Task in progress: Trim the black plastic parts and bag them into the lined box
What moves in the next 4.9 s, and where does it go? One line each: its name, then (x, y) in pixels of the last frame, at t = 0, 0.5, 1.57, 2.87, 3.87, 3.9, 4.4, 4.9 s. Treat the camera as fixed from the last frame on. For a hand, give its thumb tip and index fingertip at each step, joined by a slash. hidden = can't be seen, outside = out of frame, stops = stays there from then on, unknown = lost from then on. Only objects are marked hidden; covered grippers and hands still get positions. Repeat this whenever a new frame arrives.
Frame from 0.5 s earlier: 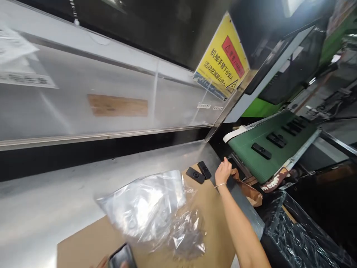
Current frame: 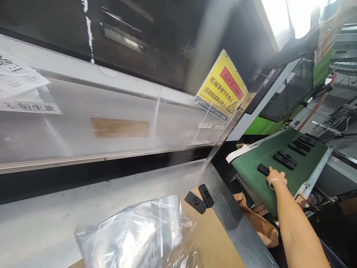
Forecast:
black plastic shell: (264, 170) outside hidden hidden hidden hidden hidden hidden
right hand: (270, 174)/(270, 167) outside unknown

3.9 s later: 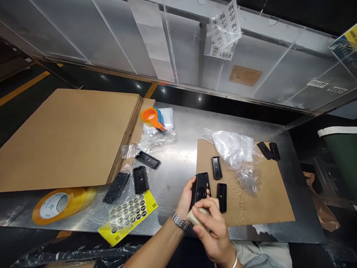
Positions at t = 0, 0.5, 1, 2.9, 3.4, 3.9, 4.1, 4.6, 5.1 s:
black plastic shell: (200, 189) (205, 201) (206, 202) hidden (193, 192) stops
black plastic shell: (265, 150) (265, 150) (265, 150) (256, 160) (228, 188) (219, 211) (227, 216) (212, 214) (209, 229)
small beige sponge: (196, 215) (210, 193) (208, 186) (259, 168) (256, 198) (228, 213) (237, 203) (222, 199) (213, 208)
left hand: (199, 177)/(206, 187) (204, 182)/(202, 184) (209, 186)/(208, 187) (233, 172)/(228, 159) (230, 195)/(237, 176) (230, 209)/(231, 204) (225, 199)/(237, 190) (217, 183)/(226, 186) (214, 186)/(224, 189)
right hand: (200, 223)/(194, 208) (210, 209)/(202, 196) (211, 193)/(205, 183) (251, 164)/(256, 159) (255, 206)/(259, 186) (233, 228)/(233, 208) (240, 211)/(239, 192) (222, 215)/(221, 197) (217, 214)/(211, 197)

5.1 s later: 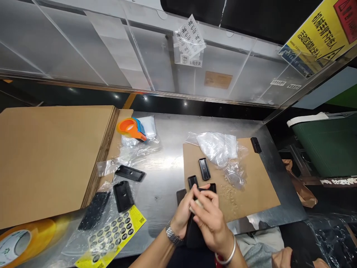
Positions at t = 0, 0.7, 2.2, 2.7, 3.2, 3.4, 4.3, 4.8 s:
black plastic shell: (195, 227) (191, 190) (186, 168) (189, 161) stops
black plastic shell: (256, 145) (256, 145) (256, 145) (250, 147) (244, 148) (223, 167) (199, 210) (202, 223)
small beige sponge: (196, 205) (202, 213) (229, 193) (238, 175) (245, 160) (226, 187) (208, 223) (212, 202)
left hand: (197, 185)/(208, 186) (182, 173)/(185, 176) (190, 161)/(182, 157) (191, 154)/(184, 150) (210, 159)/(207, 153) (225, 169)/(218, 151) (209, 216)/(213, 199) (210, 232)/(215, 210)
right hand: (201, 210)/(192, 196) (206, 218)/(200, 203) (234, 188)/(231, 185) unknown

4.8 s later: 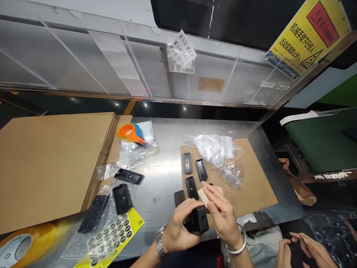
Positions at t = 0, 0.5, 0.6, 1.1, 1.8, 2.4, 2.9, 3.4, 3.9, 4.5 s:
black plastic shell: (197, 220) (188, 206) (184, 202) (179, 234) (179, 231) (180, 228) (184, 219) (198, 202) (222, 202) (220, 199)
small beige sponge: (204, 197) (192, 219) (186, 230) (194, 204) (182, 233) (198, 217) (217, 206) (228, 200) stops
left hand: (203, 226)/(208, 205) (194, 193)/(196, 186) (194, 194)/(194, 185) (181, 198)/(202, 201) unknown
right hand: (211, 207)/(204, 192) (191, 236)/(182, 218) (190, 239)/(179, 224) (191, 220)/(184, 204) (180, 251)/(168, 233) (199, 228)/(195, 210) (226, 194)/(227, 190) (198, 210)/(194, 212) (226, 214)/(222, 218) (223, 212)/(222, 213)

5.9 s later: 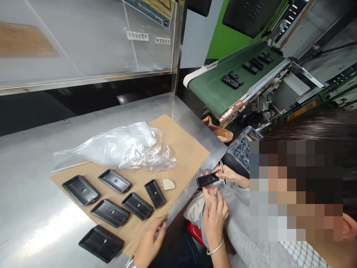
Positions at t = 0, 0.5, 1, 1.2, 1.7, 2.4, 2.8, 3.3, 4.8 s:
black plastic shell: (208, 179) (203, 183) (169, 196) (153, 198) (128, 218) (125, 221) (129, 217) (117, 218) (93, 224)
slim metal trimming knife: (223, 171) (223, 171) (223, 171) (223, 171) (223, 171) (223, 171) (223, 171) (182, 168) outside
left hand: (166, 224)/(169, 217) (175, 207)/(179, 202) (152, 208)/(167, 192) (128, 211)/(154, 199) (79, 224)/(109, 214) (81, 225)/(102, 221) (84, 222)/(107, 218) (71, 223)/(103, 208) (14, 245)/(65, 226)
right hand: (208, 205)/(211, 193) (200, 189)/(199, 186) (159, 208)/(156, 206) (136, 217)/(128, 211) (129, 213)/(126, 204) (111, 231)/(103, 227) (152, 202)/(150, 196) (187, 163)/(189, 164) outside

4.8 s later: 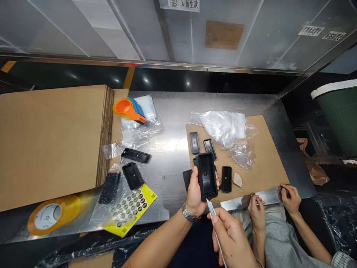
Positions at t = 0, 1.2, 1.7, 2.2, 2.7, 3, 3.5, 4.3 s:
black plastic shell: (207, 176) (202, 175) (192, 175) (186, 180) (186, 182) (186, 182) (193, 176) (222, 178)
slim metal trimming knife: (216, 231) (212, 221) (216, 204) (204, 209) (205, 206) (206, 206) (219, 201) (257, 217)
left hand: (198, 166)/(215, 174) (191, 169)/(210, 171) (179, 174)/(199, 168) (171, 187)/(181, 163) (174, 188)/(182, 166) (174, 188)/(183, 167) (182, 172)/(199, 169) (217, 170)/(229, 175)
right hand: (217, 222)/(215, 214) (208, 218)/(202, 216) (229, 215)/(220, 204) (255, 201)/(243, 191) (257, 198)/(242, 192) (258, 199)/(241, 194) (275, 190)/(265, 183) (233, 202)/(231, 197)

